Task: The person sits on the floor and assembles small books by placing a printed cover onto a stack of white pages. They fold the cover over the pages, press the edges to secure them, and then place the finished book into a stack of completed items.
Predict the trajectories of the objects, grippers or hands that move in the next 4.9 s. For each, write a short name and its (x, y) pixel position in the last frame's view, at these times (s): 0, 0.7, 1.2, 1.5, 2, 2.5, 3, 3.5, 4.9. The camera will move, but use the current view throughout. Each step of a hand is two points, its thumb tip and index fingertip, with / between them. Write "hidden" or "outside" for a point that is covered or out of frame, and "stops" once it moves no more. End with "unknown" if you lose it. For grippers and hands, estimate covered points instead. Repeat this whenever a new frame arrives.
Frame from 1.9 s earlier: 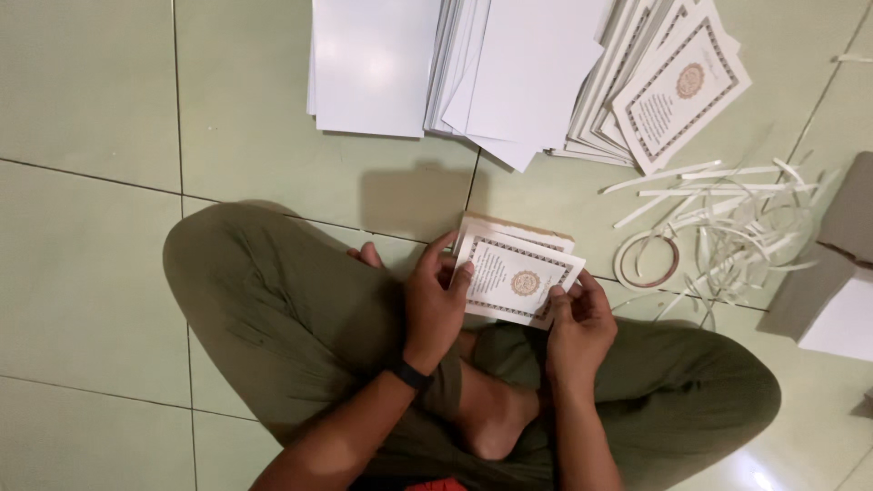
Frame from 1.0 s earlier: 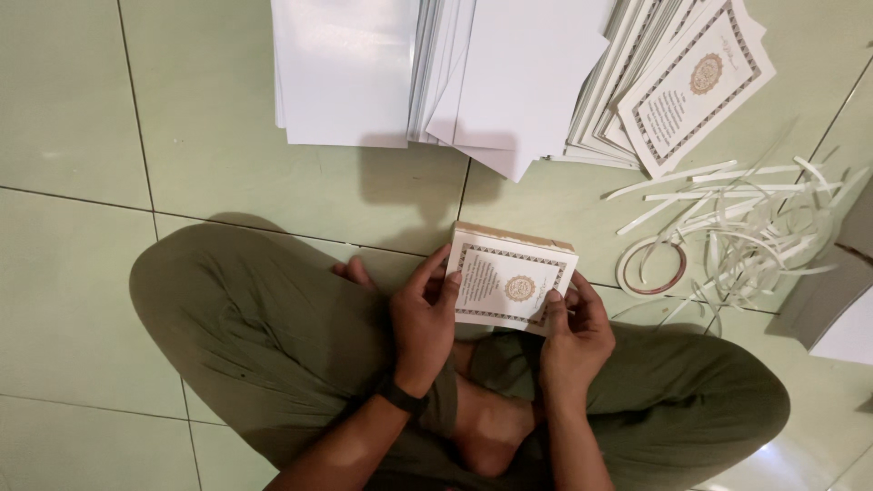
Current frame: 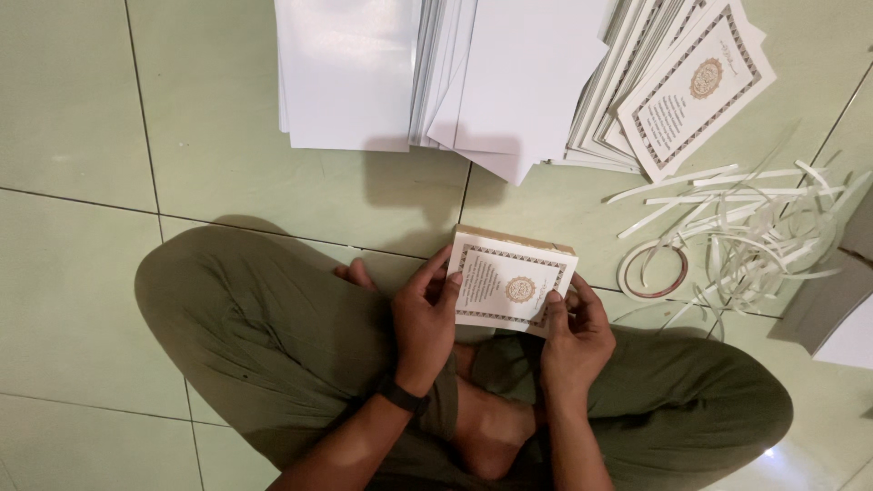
printed page with patterned border and gold medallion: (511, 285) (512, 285) (512, 286) (512, 286) (512, 287) (511, 290) (509, 305) (505, 328) (509, 351)
left hand: (457, 273)/(451, 245) (456, 273)/(450, 242) (456, 272)/(449, 241) (458, 273)/(450, 240) (458, 275)/(449, 243) (456, 276)/(450, 244) (456, 277)/(449, 247) (457, 279)/(454, 243) (474, 252)/(468, 239)
right hand: (555, 295)/(575, 278) (557, 293)/(578, 274) (556, 293)/(577, 274) (556, 294)/(576, 273) (556, 294)/(577, 273) (557, 295)/(577, 273) (557, 296)/(576, 275) (553, 301)/(576, 276) (561, 255)/(591, 252)

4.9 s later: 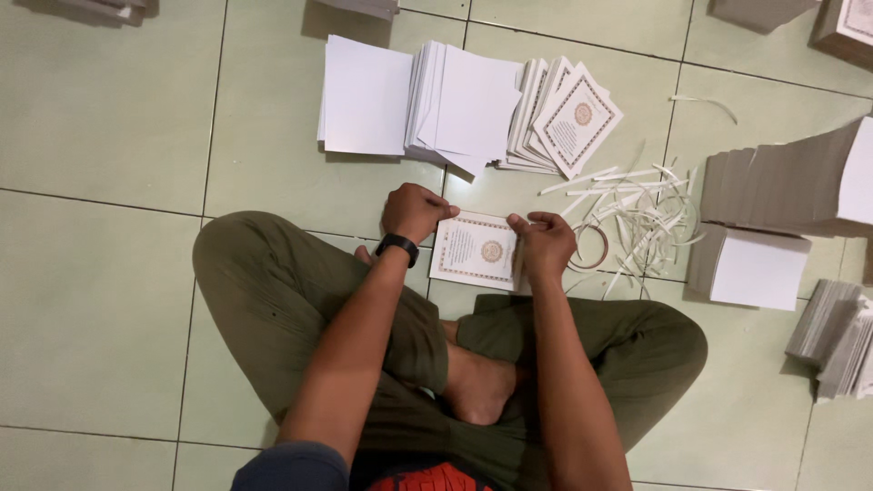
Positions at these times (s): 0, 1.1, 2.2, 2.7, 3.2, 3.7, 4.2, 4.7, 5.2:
roll of double-sided tape: (587, 247) (587, 247) (587, 247) (601, 243) (574, 263) (581, 282) (596, 314) (566, 324) (515, 337)
left hand: (450, 212)/(445, 206) (475, 260)/(471, 216) (468, 267)/(472, 220) (449, 222)/(439, 205) (494, 257)/(496, 230) (566, 287)/(574, 242) (588, 314)/(618, 251) (566, 360)/(575, 272) (487, 340)/(482, 296)
right hand: (510, 217)/(531, 219) (487, 215)/(540, 209) (491, 214)/(540, 214) (569, 255)/(595, 248) (611, 270)/(606, 268) (631, 289)/(623, 276) (663, 303)/(649, 275) (667, 297)/(696, 280) (533, 380)/(531, 357)

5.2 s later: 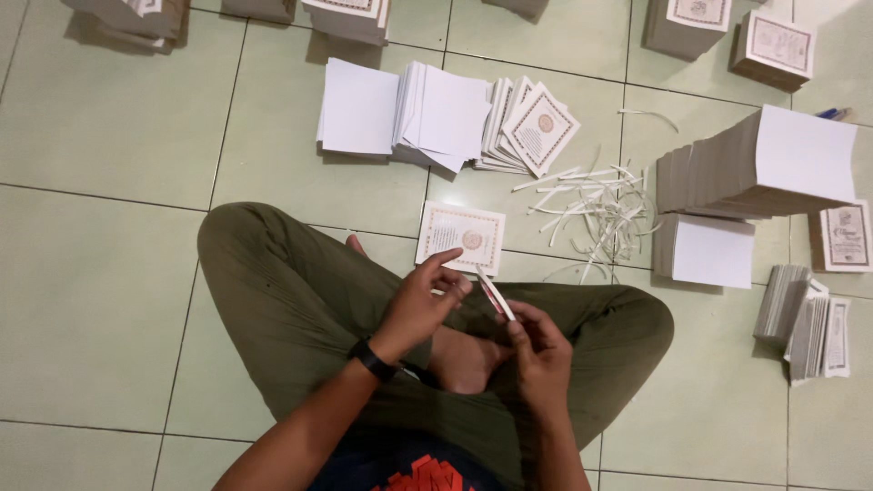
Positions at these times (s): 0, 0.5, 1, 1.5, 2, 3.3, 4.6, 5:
roll of double-sided tape: (495, 296) (500, 295) (491, 290) (494, 271) (525, 233) (505, 198) (509, 208) (510, 211)
left hand: (468, 284)/(464, 252) (476, 277)/(478, 271) (458, 276)/(455, 276) (452, 256)/(454, 256) (435, 214)/(436, 214) (426, 196)/(429, 195) stops
right hand: (511, 323)/(509, 305) (525, 323)/(522, 309) (514, 309)/(513, 309) (503, 283)/(503, 275) (515, 234)/(515, 232) (502, 206)/(505, 209) stops

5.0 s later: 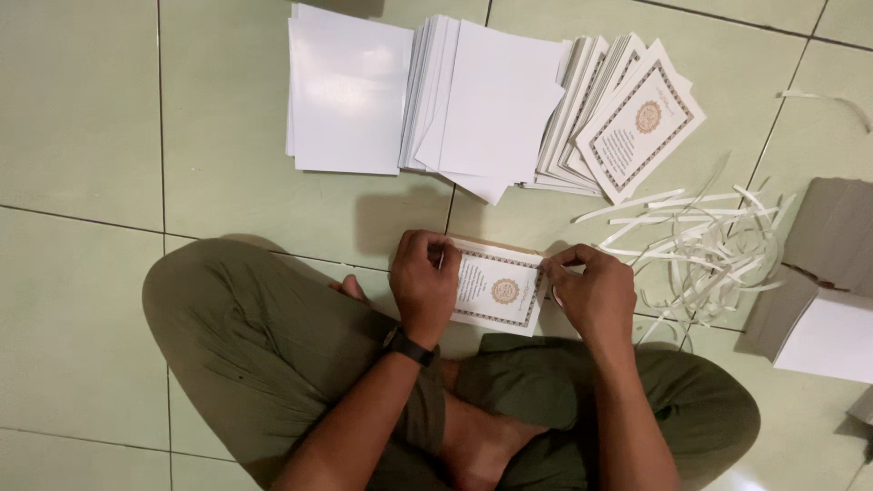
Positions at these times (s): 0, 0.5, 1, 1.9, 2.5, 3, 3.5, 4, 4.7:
roll of double-sided tape: (563, 291) (564, 288) (564, 294) (565, 304) (574, 312) (581, 308) (581, 302) (577, 299) (574, 298)
left hand: (445, 241)/(444, 242) (446, 240)/(446, 241) (445, 242)/(445, 245) (460, 240)/(422, 222) (499, 258)/(491, 249) (541, 254)/(538, 257) (551, 252)/(554, 261) (552, 252)/(552, 260) (558, 257)/(549, 261)
right hand: (549, 270)/(555, 272) (553, 267)/(557, 269) (551, 271)/(555, 271) (552, 279)/(553, 277) (553, 283)/(559, 274) (557, 276)/(564, 271) (569, 269)/(564, 265) (562, 270)/(564, 260) (571, 264)/(573, 254)

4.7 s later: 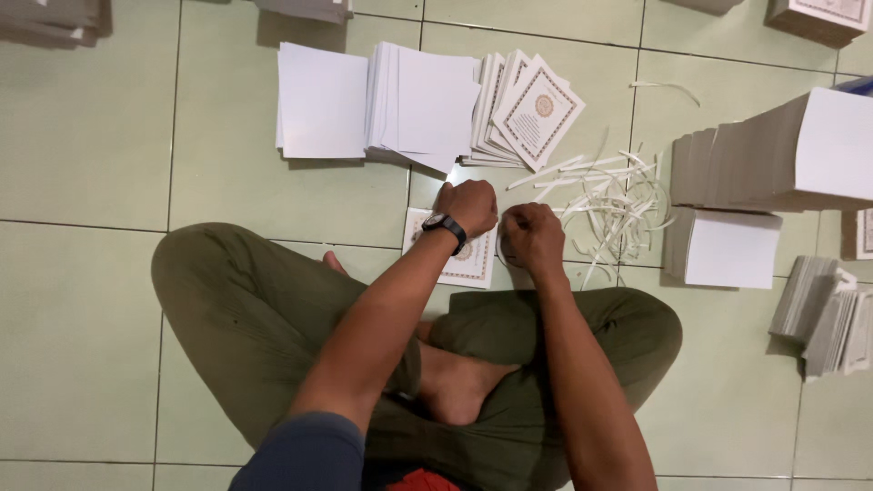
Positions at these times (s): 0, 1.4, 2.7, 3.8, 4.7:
roll of double-sided tape: (514, 248) (564, 239) stops
left hand: (493, 211)/(489, 218) (419, 217)/(402, 213) (403, 229)/(402, 221) (387, 216)/(396, 223) (411, 190)/(423, 170)
right hand: (506, 219)/(507, 214) (464, 219)/(492, 216) (412, 218)/(410, 213) (399, 218)/(405, 216) (650, 235)/(639, 224)

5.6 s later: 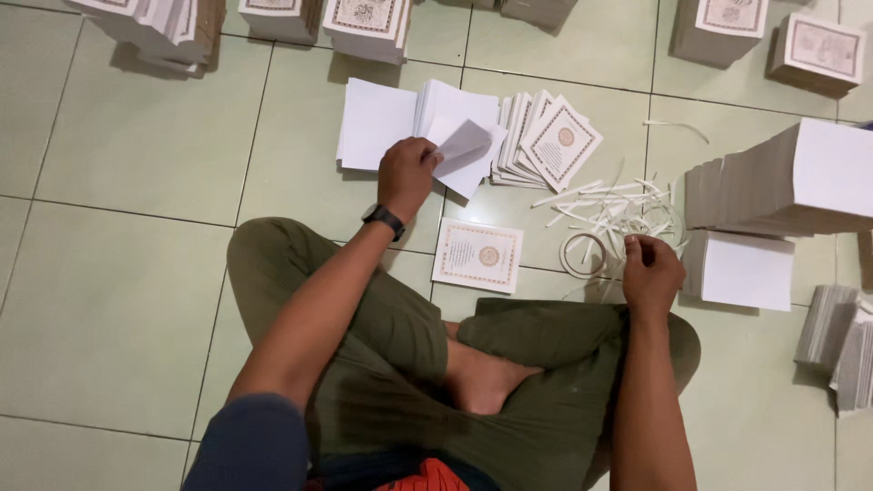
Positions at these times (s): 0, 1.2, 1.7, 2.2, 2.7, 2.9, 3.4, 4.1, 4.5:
folded white sheet with ornate gold print inside: (460, 143) (458, 322) (466, 314) (479, 311) (480, 307) (481, 305) (479, 331) (477, 256) (476, 246)
left hand: (441, 158)/(436, 157) (389, 291)/(376, 260) (393, 276)/(402, 248) (404, 276)/(411, 236) (409, 274)/(411, 235) (395, 265)/(413, 238) (447, 304)/(436, 273) (441, 235)/(427, 223) (439, 232)/(434, 213)
right hand: (630, 239)/(635, 239) (505, 378)/(523, 311) (526, 367)/(551, 299) (549, 357)/(575, 295) (550, 352)/(573, 291) (550, 348)/(572, 291) (540, 316)/(537, 301) (516, 249)/(525, 240) (515, 249)/(524, 239)

